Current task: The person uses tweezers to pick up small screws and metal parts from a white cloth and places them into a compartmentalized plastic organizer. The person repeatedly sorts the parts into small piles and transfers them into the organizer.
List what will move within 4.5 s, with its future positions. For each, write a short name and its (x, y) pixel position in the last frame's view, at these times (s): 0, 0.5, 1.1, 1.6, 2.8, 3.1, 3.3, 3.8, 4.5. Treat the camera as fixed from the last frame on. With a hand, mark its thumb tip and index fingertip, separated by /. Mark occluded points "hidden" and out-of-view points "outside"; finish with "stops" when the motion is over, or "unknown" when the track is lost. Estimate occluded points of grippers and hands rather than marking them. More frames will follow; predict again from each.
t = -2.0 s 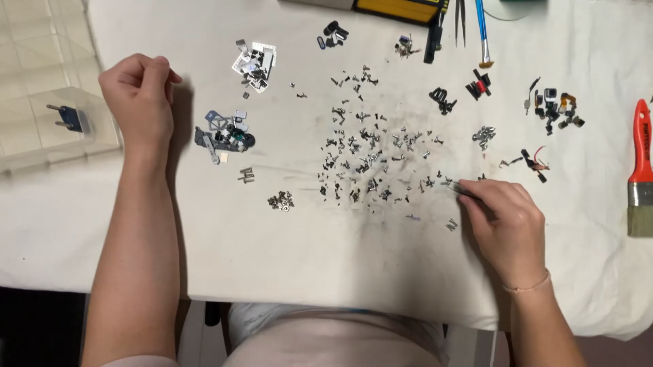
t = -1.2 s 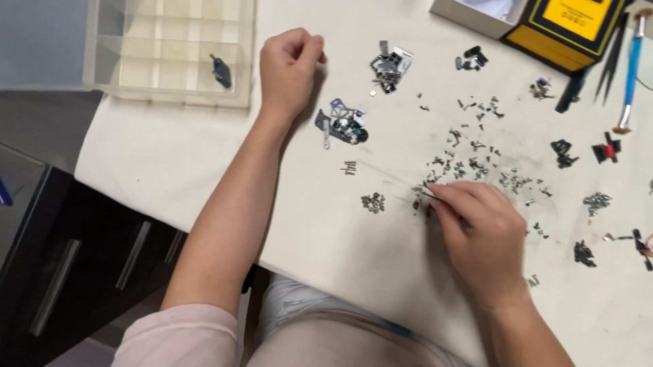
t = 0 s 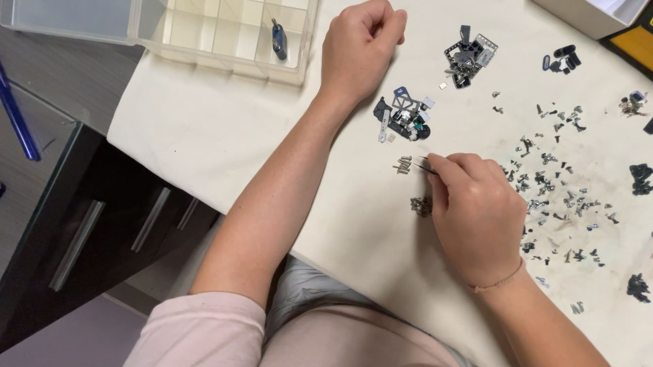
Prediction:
black curved tweezers: (430, 171) outside (558, 277) (540, 257) (550, 264) (540, 257) (538, 255) (614, 329) (624, 344)
left hand: (399, 17)/(390, 49) (404, 18)/(393, 52) (390, 24)/(387, 53) (390, 21)/(385, 51) (387, 23)/(386, 52) (391, 22)/(388, 53) (392, 22)/(388, 54) (386, 21)/(384, 48) (381, 17)/(370, 49)
right hand: (441, 169)/(432, 164) (645, 294)/outside (559, 284)/(567, 270) (554, 265)/(548, 256) (552, 268)/(557, 253) (543, 262)/(547, 248) (543, 259)/(543, 246) (619, 340)/(618, 328) (622, 351)/(619, 332)

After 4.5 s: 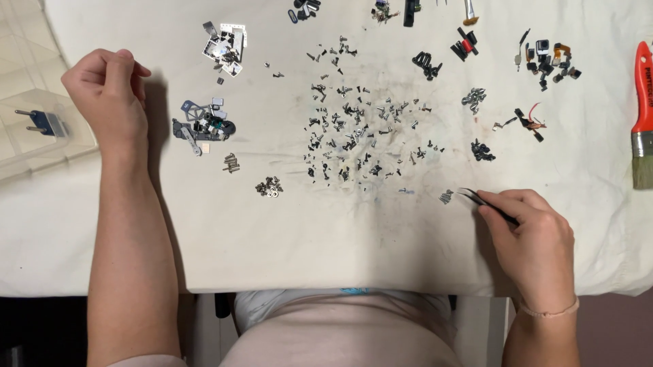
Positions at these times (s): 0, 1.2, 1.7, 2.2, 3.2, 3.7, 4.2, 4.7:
black curved tweezers: (487, 204) (382, 149) (386, 154) (375, 161) (493, 128) (497, 127) (409, 122) (408, 121)
left hand: (127, 56)/(137, 86) (132, 55)/(150, 82) (132, 57)/(147, 83) (133, 55)/(148, 84) (132, 60)/(146, 87) (134, 60)/(151, 80) stops
right hand: (488, 210)/(481, 196) (381, 149)/(377, 140) (387, 158)/(378, 152) (376, 164)/(371, 161) (498, 135)/(494, 132) (494, 135)/(500, 124) (409, 123)/(404, 115) (410, 124)/(405, 117)

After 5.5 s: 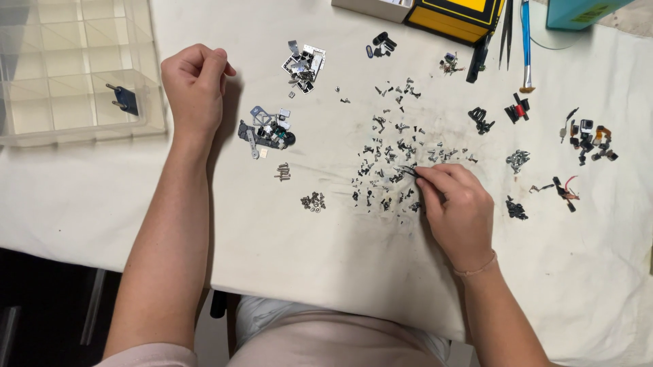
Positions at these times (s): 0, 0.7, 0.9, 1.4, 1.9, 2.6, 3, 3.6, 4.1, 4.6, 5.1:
black curved tweezers: (417, 174) (438, 183) (434, 183) (495, 213) (508, 241) (494, 206) (442, 186) (451, 192) (496, 242) (490, 187) (479, 178)
right hand: (423, 178)/(418, 170) (434, 183)/(434, 176) (433, 185)/(431, 178) (487, 212)/(489, 207) (518, 245)/(512, 239) (495, 211)/(493, 203) (450, 188)/(445, 181) (461, 196)/(455, 190) (505, 250)/(502, 243) (493, 192)/(493, 183) (490, 179)/(484, 177)

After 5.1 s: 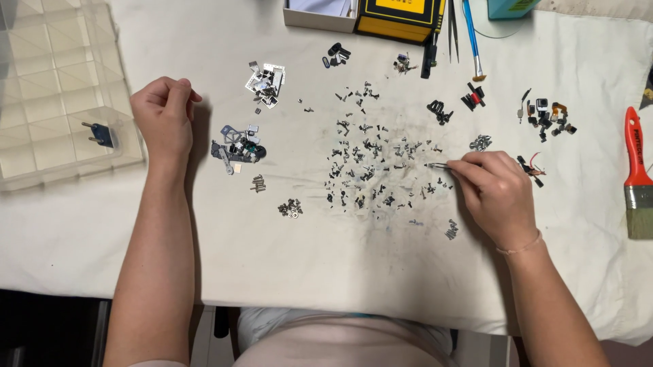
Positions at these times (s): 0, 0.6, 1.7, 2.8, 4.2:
black curved tweezers: (446, 166) (470, 220) (407, 136) (468, 225) (382, 132)
right hand: (455, 166)/(450, 165) (479, 228)/(474, 221) (405, 140)/(401, 131) (476, 233)/(471, 224) (394, 134)/(383, 129)

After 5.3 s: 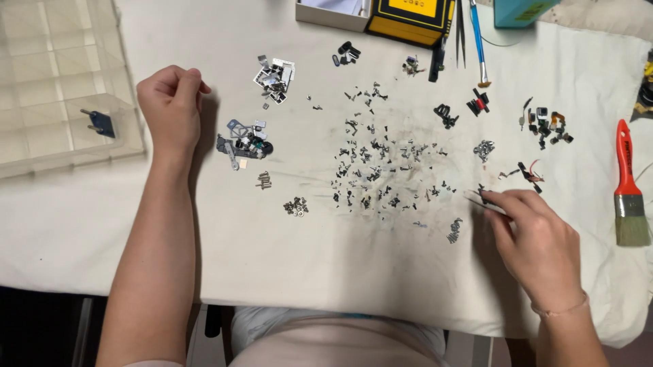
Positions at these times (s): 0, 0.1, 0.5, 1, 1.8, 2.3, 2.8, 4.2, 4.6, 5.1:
black curved tweezers: (487, 202) (467, 176) (391, 138) (393, 138) (479, 221) (493, 213) (436, 165) (428, 160) (418, 158) (420, 157)
right hand: (490, 214)/(487, 198) (466, 181)/(464, 166) (391, 142)/(390, 136) (398, 144)/(395, 141) (511, 230)/(485, 226) (502, 222)/(496, 209) (441, 170)/(436, 163) (434, 167)/(427, 157) (426, 163)/(418, 157) (427, 162)/(421, 157)

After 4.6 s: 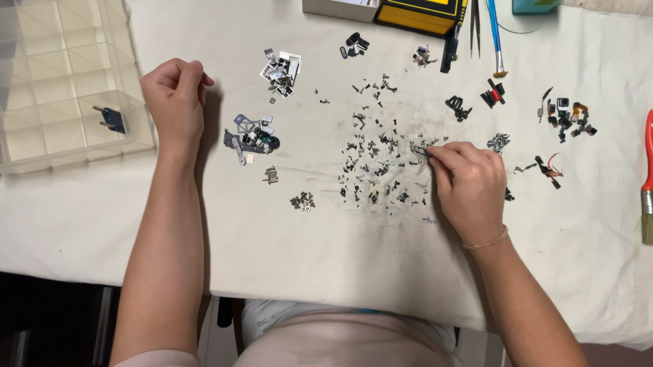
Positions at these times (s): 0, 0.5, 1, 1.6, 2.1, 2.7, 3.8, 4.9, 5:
black curved tweezers: (428, 153) (430, 152) (451, 164) (489, 230) (497, 228) (430, 156) (496, 239) (482, 182) (495, 206)
right hand: (436, 157)/(428, 152) (437, 156)/(431, 151) (455, 169)/(451, 162) (496, 238)/(493, 230) (500, 232)/(498, 224) (430, 161)/(431, 151) (498, 244)/(494, 237) (484, 191)/(485, 182) (497, 215)/(498, 208)

